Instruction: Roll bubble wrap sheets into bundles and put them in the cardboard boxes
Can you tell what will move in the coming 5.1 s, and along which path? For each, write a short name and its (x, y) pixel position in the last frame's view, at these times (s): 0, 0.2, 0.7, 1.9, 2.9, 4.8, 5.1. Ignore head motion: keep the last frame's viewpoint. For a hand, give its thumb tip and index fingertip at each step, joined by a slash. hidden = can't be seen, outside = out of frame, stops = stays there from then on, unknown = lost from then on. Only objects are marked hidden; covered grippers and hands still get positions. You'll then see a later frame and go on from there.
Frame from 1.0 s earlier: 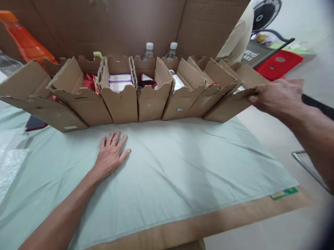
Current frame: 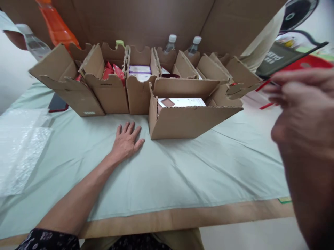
cardboard box with white carton: (189, 111) (189, 111) (179, 110) stops
bubble wrap sheet: (26, 158) (26, 158) (26, 158) (10, 150) (136, 188) (160, 210) outside
left hand: (142, 138)/(140, 128) (143, 138)/(139, 126) (144, 137)/(145, 125) (11, 160)/(7, 155) (138, 190)/(132, 189) unknown
right hand: (272, 93)/(265, 88) (215, 131)/(217, 124) (192, 140)/(190, 133) (187, 136)/(188, 135) (201, 147)/(196, 140) (203, 188)/(200, 188) (249, 195)/(259, 203)

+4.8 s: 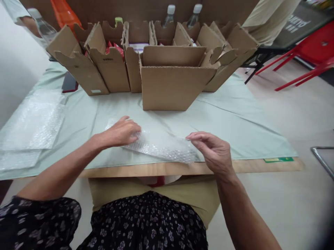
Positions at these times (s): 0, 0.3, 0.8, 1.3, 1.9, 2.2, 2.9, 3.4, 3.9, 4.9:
bubble wrap sheet: (154, 144) (163, 124) (144, 151) (140, 152) (153, 138) stops
right hand: (191, 137)/(189, 137) (215, 118)/(218, 117) (188, 172)/(178, 161) (174, 133)/(174, 134) (185, 120)/(188, 113) (187, 121)/(186, 115) (186, 120)/(184, 117) stops

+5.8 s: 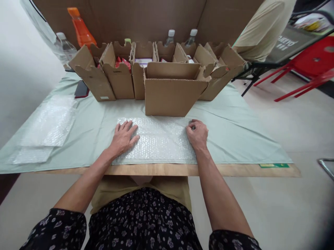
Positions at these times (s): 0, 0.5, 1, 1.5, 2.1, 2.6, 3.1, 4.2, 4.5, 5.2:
right hand: (188, 127)/(186, 127) (188, 126)/(186, 127) (188, 127)/(186, 127) (188, 127)/(186, 127) (188, 127)/(186, 128) (188, 113)/(193, 104) (184, 109)/(185, 101) (193, 154)/(184, 149) (199, 143)/(196, 148) (193, 142)/(194, 142)

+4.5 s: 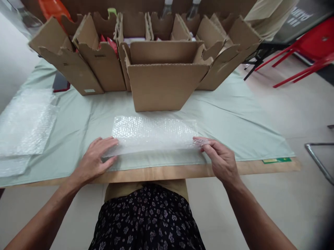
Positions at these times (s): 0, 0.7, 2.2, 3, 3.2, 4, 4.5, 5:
bubble wrap sheet: (155, 137) (154, 136) (154, 136) (136, 148) (128, 142) (120, 130) (122, 130) (125, 136)
left hand: (117, 155)/(120, 145) (115, 135)/(113, 137) (128, 148)/(131, 137) (104, 111)/(106, 100) (112, 105)/(113, 92) (117, 153)/(111, 136) (117, 152)/(117, 143) (117, 154)/(119, 145)
right hand: (201, 144)/(197, 149) (194, 141)/(195, 139) (190, 146)/(185, 138) (158, 171)/(158, 149) (141, 175)/(135, 157) (132, 149)/(137, 133) (136, 157)/(127, 153) (133, 150)/(130, 147)

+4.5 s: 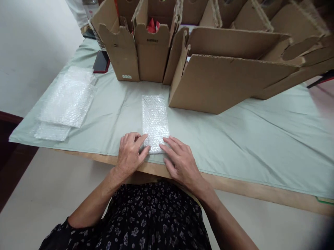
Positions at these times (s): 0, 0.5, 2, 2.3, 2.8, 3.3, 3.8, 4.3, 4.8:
cardboard box with white carton: (227, 73) (227, 73) (227, 73) (227, 73) (227, 73) (232, 75) (224, 75) (227, 74) (213, 82)
bubble wrap sheet: (156, 124) (159, 131) (163, 152) (179, 160) (206, 162) (235, 116) (264, 69) (268, 68) (268, 68)
left hand: (146, 144)/(148, 136) (148, 147)/(151, 139) (163, 151)/(162, 139) (177, 164)/(181, 146) (208, 71)/(226, 50) (202, 78)/(217, 73) (199, 77)/(215, 72) (197, 81)/(217, 64) (187, 96)/(185, 75)
right hand: (166, 155)/(158, 148) (166, 148)/(161, 143) (180, 152)/(175, 147) (183, 160)/(178, 145) (215, 153)/(211, 154) unknown

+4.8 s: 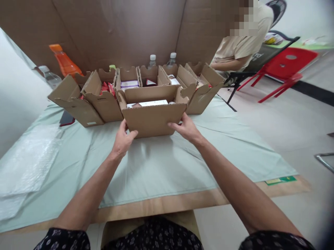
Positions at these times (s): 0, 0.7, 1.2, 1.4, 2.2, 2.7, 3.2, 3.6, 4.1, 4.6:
cardboard box with white carton: (154, 114) (146, 134) (172, 145) (189, 146) (243, 145) (281, 136) (249, 103) (232, 85) (225, 73) (225, 73)
cardboard box with red snack packets: (206, 87) (206, 87) (206, 87) (206, 87) (206, 87) (206, 87) (206, 87) (206, 87) (206, 87) (222, 113)
left hand: (136, 130)/(131, 115) (129, 164)/(119, 146) (157, 193)/(140, 169) (166, 194)/(149, 169) (187, 158)/(185, 138) (191, 162)/(193, 146) (192, 162)/(194, 151) (193, 161)/(194, 151) (194, 161)/(194, 150) (183, 147)/(179, 133)
right hand: (168, 123)/(172, 111) (165, 144)/(169, 129) (193, 155)/(196, 140) (208, 157)/(211, 142) (220, 174)/(262, 161) (260, 164)/outside unknown

